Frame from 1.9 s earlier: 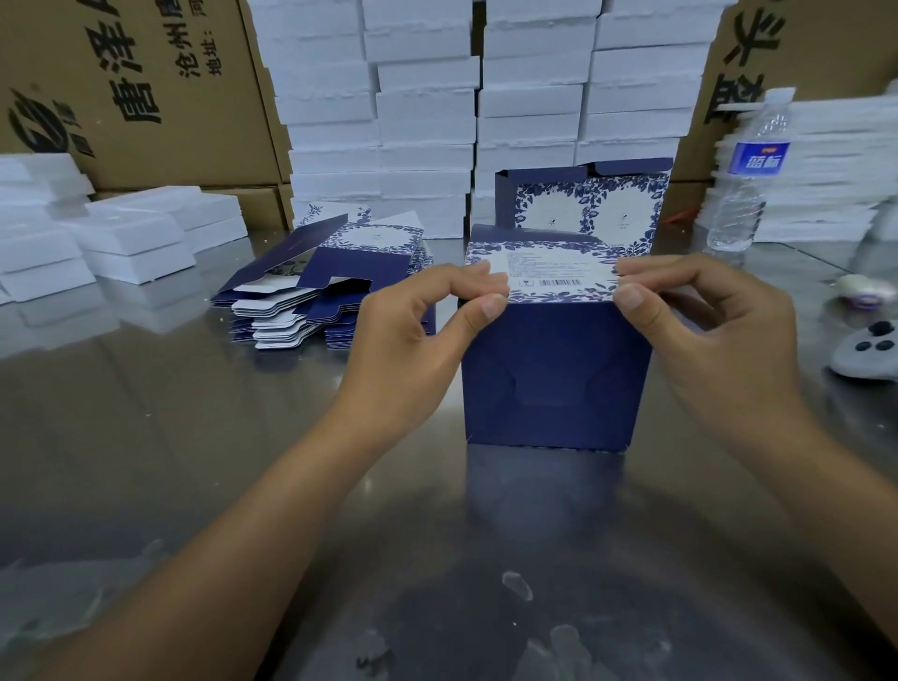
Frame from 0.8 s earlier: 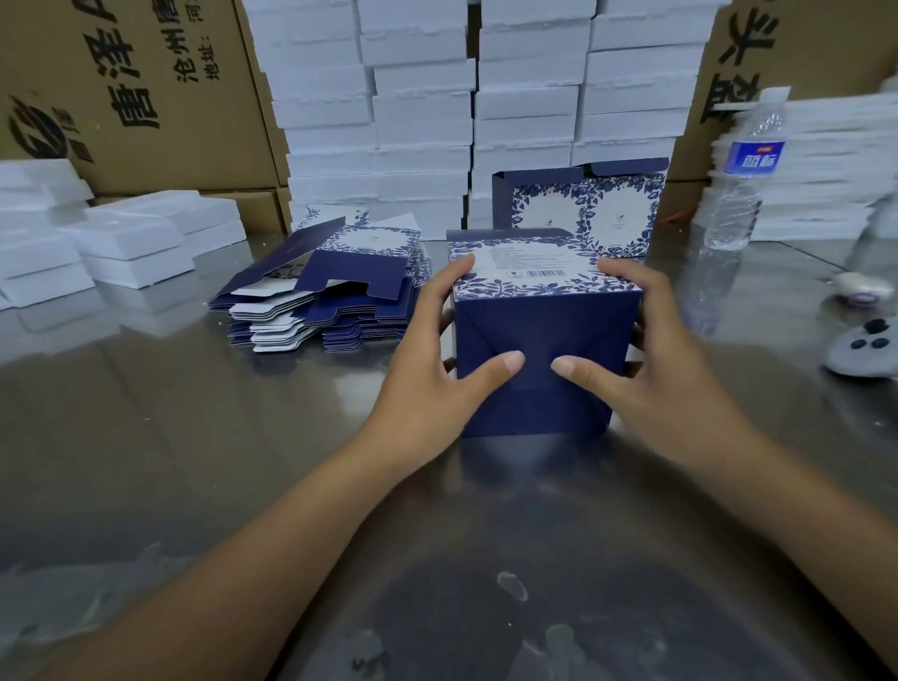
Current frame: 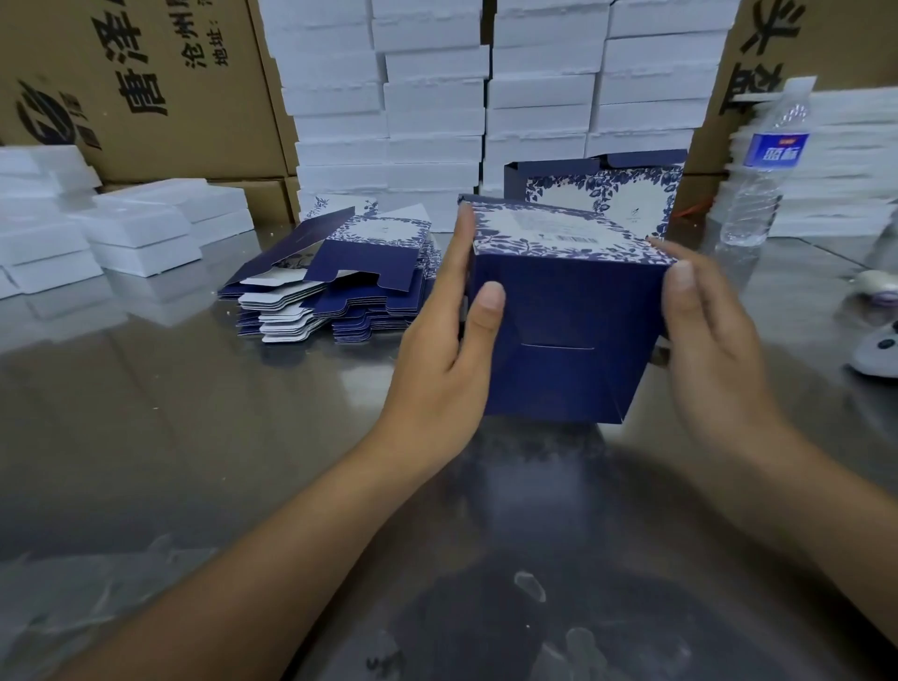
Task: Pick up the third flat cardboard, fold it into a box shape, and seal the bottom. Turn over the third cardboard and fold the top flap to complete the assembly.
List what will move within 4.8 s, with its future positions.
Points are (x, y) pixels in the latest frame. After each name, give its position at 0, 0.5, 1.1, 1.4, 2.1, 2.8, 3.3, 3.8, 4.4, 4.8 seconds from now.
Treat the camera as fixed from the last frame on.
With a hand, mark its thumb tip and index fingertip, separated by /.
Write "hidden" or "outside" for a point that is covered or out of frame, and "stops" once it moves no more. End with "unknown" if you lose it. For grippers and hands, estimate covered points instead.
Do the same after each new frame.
navy floral cardboard box: (561, 312) (522, 324) (548, 275) (566, 270) (563, 261) (570, 249) (558, 255) (532, 252) (467, 251) (508, 309)
left hand: (498, 280)/(469, 206) (424, 254)/(456, 226) (406, 289)/(422, 274) (390, 270)/(400, 274) (582, 314)/(410, 157) (598, 347)/(421, 135) (581, 344)/(423, 144) (576, 336)/(426, 134) (511, 258)/(318, 121) (459, 242)/(446, 151)
right hand: (664, 265)/(631, 251) (608, 308)/(592, 297) (637, 291)/(646, 236) (603, 298)/(625, 270) (531, 354)/(570, 335) (561, 324)/(554, 291) (541, 288)/(539, 280) (496, 250)/(497, 262) (488, 320)/(503, 231) (510, 294)/(527, 210)

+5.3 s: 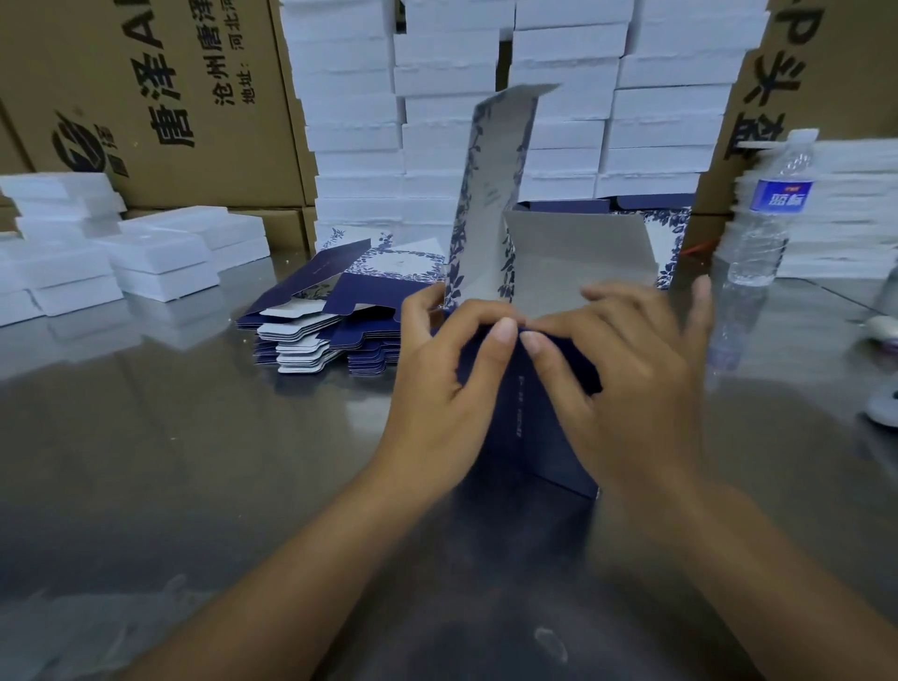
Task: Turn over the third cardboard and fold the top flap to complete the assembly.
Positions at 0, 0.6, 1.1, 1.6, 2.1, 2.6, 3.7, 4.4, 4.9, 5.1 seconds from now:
navy floral cardboard box: (533, 365) (530, 372) (530, 375) (524, 382) (516, 383) (511, 390) (531, 417) (557, 419) stops
left hand: (505, 322)/(531, 326) (502, 315)/(503, 358) (476, 305)/(485, 333) (441, 292)/(457, 314) (428, 284)/(448, 313) (410, 274)/(426, 287) (434, 310)/(464, 280) (459, 321)/(488, 288) (479, 316)/(480, 296) (457, 303)/(441, 264)
right hand: (537, 320)/(539, 328) (544, 320)/(550, 357) (576, 307)/(578, 353) (594, 299)/(596, 353) (590, 309)/(588, 357) (668, 268)/(631, 328) (583, 335)/(597, 369) (581, 304)/(593, 312) (589, 306)/(587, 292) (587, 301)/(573, 289)

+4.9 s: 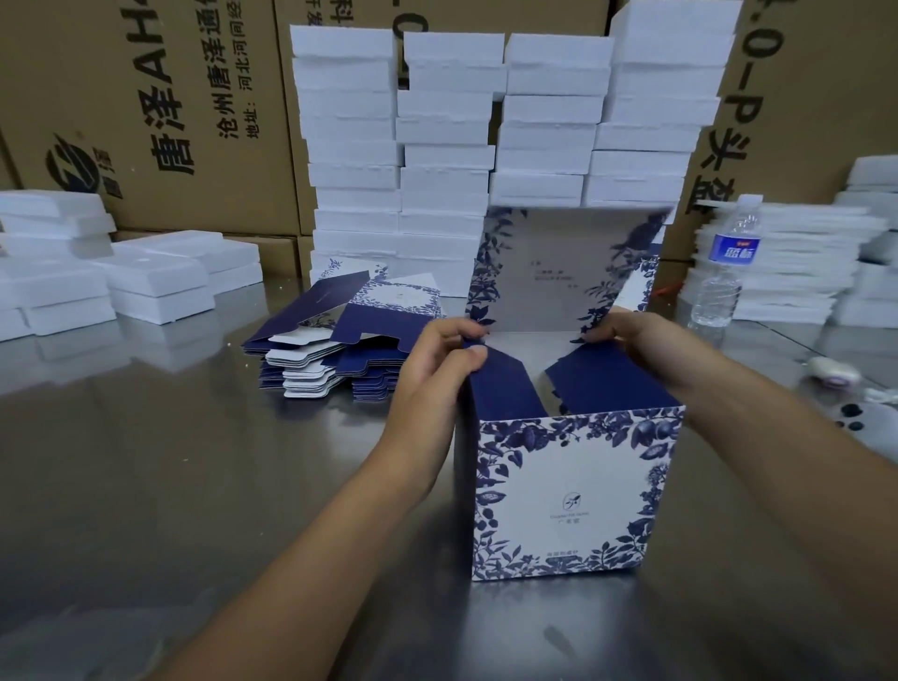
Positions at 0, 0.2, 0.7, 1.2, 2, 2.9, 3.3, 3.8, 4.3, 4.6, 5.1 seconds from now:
navy floral cardboard box: (565, 449) (562, 444) (552, 451) (550, 449) (544, 455) (545, 455) (554, 458) (557, 415) (558, 387) stops
left hand: (492, 351)/(495, 333) (471, 338)/(461, 306) (467, 335)/(490, 339) (506, 336)/(521, 327) (489, 329)/(489, 344) (463, 320)/(465, 352) (527, 378)/(528, 382) (537, 379)/(528, 370) (544, 351)/(537, 344) (515, 343)/(535, 328) (501, 342)/(524, 323)
right hand: (581, 343)/(580, 331) (579, 339)/(566, 328) (555, 291)/(535, 313) (516, 323)/(519, 339) (540, 322)/(548, 344) (572, 331)/(578, 356) (575, 327)/(583, 355) (624, 282)/(615, 307) (563, 341)/(567, 343) (575, 345)/(580, 331) (607, 344)/(608, 329)

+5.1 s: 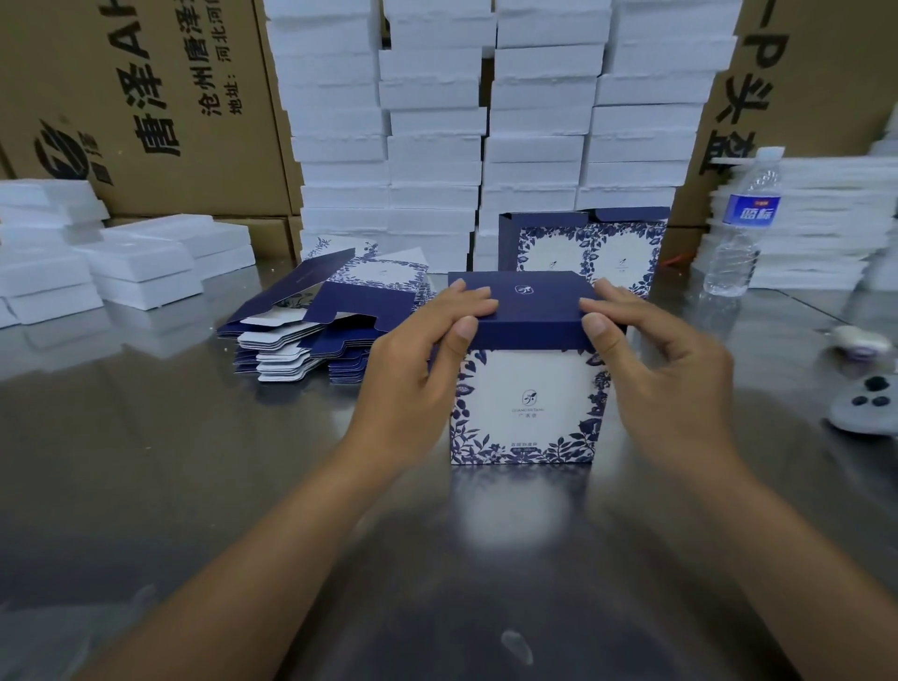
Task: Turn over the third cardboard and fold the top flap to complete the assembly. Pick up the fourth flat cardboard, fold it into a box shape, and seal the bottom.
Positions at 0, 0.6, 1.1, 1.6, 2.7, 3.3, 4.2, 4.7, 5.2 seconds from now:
navy floral cardboard box: (528, 368) (526, 367) (530, 353) (523, 318) hidden hidden (477, 237) stops
left hand: (465, 315)/(493, 294) (472, 335)/(487, 301) (491, 344)/(495, 297) (485, 355)/(493, 338) unknown
right hand: (583, 314)/(584, 297) (612, 303)/(604, 294) (493, 386)/(555, 285) (491, 351)/(569, 262) unknown

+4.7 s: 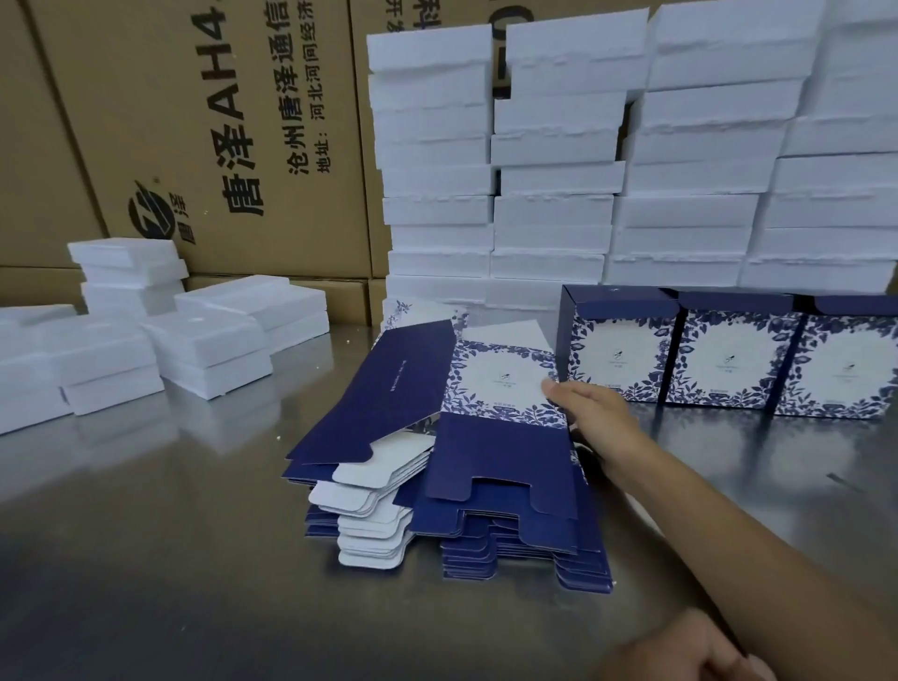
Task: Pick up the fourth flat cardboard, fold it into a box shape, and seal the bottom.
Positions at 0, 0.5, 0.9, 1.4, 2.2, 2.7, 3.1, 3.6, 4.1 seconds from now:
flat navy floral box blank: hidden hidden (825, 547) (846, 601) (794, 559) (821, 612) (817, 633) (826, 664) outside

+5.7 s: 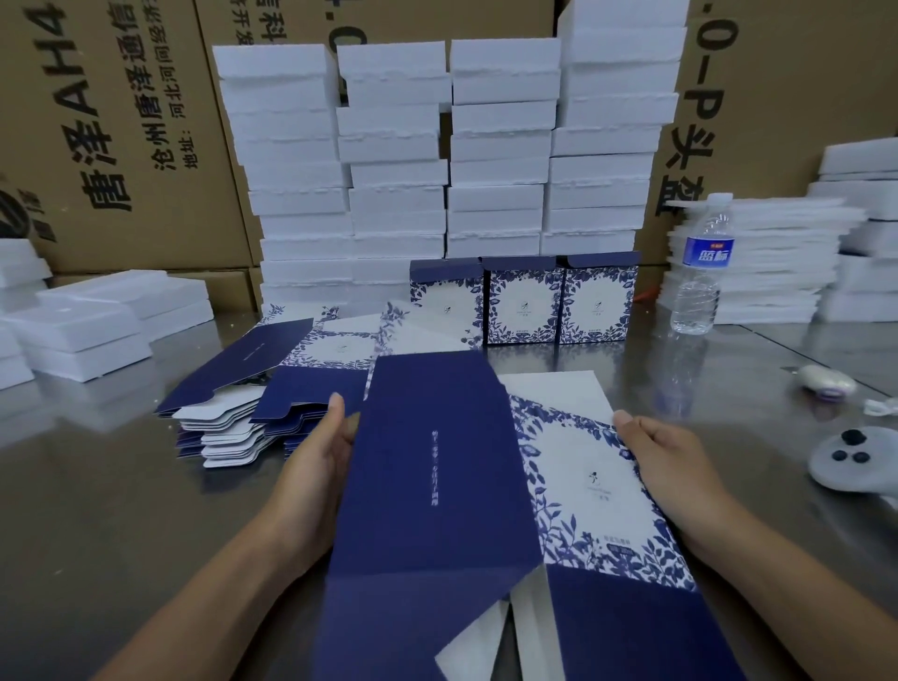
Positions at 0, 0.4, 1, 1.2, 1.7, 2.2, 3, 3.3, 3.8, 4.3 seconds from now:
flat navy floral box blank: (523, 484) (510, 487) (489, 491) (498, 499) (481, 474) (489, 460) (477, 424) (498, 404) (490, 390) (483, 388)

